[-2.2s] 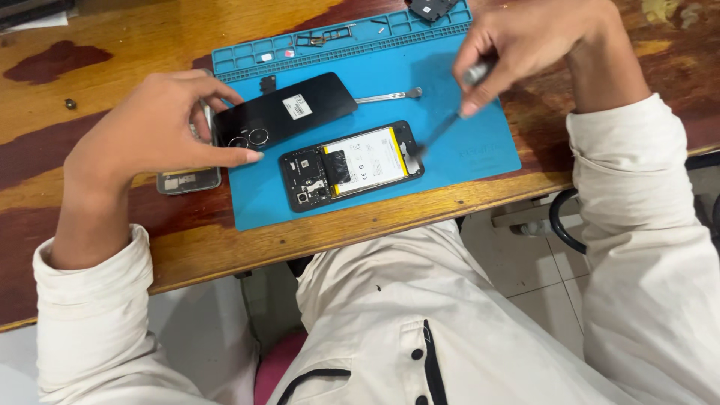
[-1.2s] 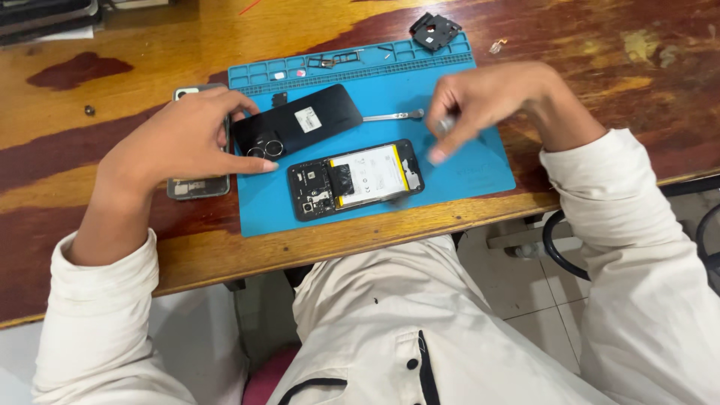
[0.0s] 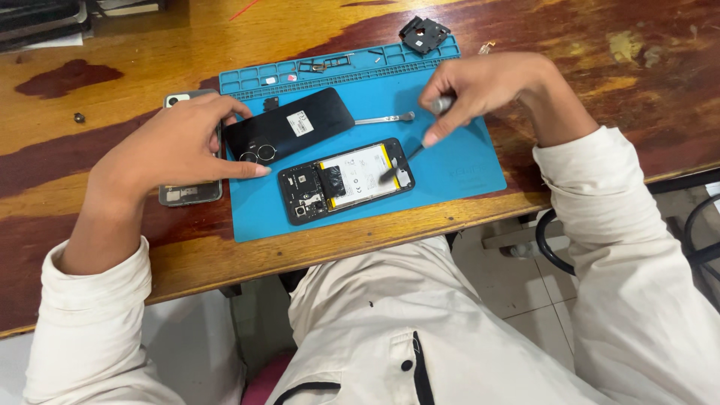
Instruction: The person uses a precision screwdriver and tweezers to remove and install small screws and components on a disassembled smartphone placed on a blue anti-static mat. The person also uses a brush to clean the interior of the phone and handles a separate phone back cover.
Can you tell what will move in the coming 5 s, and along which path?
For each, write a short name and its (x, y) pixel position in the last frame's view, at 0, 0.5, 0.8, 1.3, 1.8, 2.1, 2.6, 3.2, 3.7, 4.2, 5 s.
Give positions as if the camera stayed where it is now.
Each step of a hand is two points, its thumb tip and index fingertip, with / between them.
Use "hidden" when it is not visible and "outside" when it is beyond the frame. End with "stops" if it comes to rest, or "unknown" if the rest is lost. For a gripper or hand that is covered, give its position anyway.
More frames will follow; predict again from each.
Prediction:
black brush with silver handle: (420, 142) (390, 127) (381, 134) (363, 139) (357, 147) (354, 154) (346, 149) (341, 156) (353, 170) (358, 169) (346, 187)
black phone back cover: (289, 127) (287, 127) (291, 125) (295, 121) (305, 123) stops
left hand: (262, 180)/(245, 116) (258, 181)/(243, 113) (266, 178)/(252, 113) (275, 174)/(260, 108) (281, 172)/(270, 105) stops
right hand: (425, 135)/(462, 110) (401, 139)/(442, 107) (398, 146)/(438, 115) (377, 149)/(419, 124) (364, 143)/(402, 139) (373, 142)/(385, 138) (369, 149)/(371, 141) (354, 141)/(369, 142) (368, 148)/(373, 147) (375, 149)/(384, 145) (359, 160)/(372, 160)

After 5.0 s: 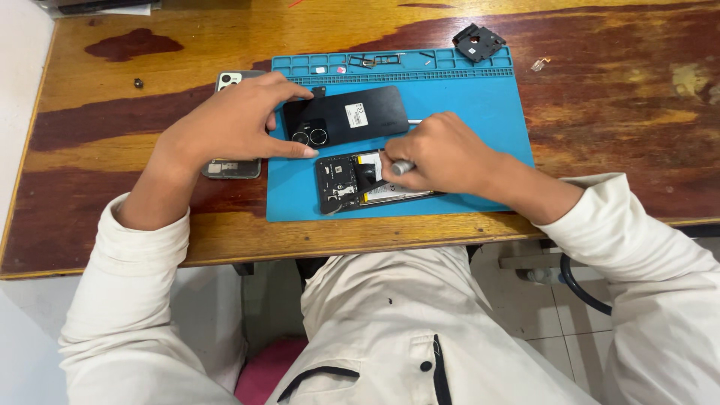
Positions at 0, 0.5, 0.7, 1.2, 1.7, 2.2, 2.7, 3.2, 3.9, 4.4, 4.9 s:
black brush with silver handle: (374, 185) (390, 159) (383, 147) (375, 174) (383, 147) (375, 147) (374, 170) (376, 147) (387, 140) (420, 129) (448, 117)
right hand: (390, 159)/(404, 161) (406, 134)/(427, 136) (397, 128)/(419, 134) (382, 148)/(412, 151) (390, 133)/(421, 139) (380, 138)/(409, 141) (379, 150)/(409, 153) (381, 134)/(406, 143) (403, 126)/(420, 129) (436, 114)/(452, 113) (452, 92)/(471, 81)

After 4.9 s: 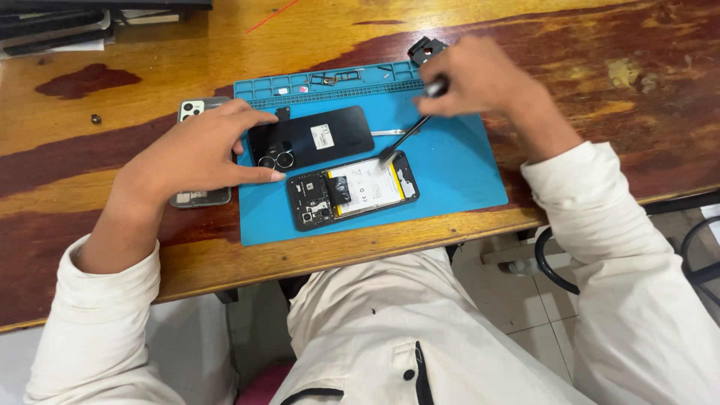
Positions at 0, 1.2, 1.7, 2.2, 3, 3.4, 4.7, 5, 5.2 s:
black brush with silver handle: (414, 125) (420, 141) (419, 140) (356, 161) (356, 176) (354, 165) (351, 177) (354, 178) (351, 168)
right hand: (414, 100)/(431, 89) (428, 113)/(448, 100) (429, 111)/(450, 99) (371, 124)/(394, 123) (361, 144)/(393, 135) (351, 134)/(387, 132) (347, 156)/(384, 151) (349, 153)/(387, 149) (351, 145)/(388, 140)

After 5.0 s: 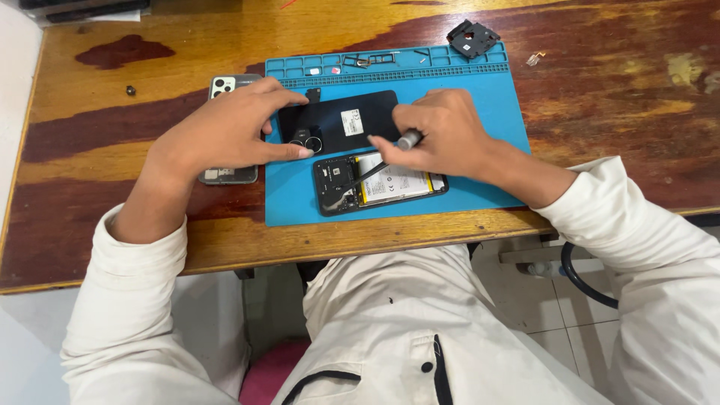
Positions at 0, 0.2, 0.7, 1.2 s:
right hand: (376, 140)/(415, 139) (378, 132)/(417, 129) (385, 138)/(423, 134) (378, 167)/(420, 134)

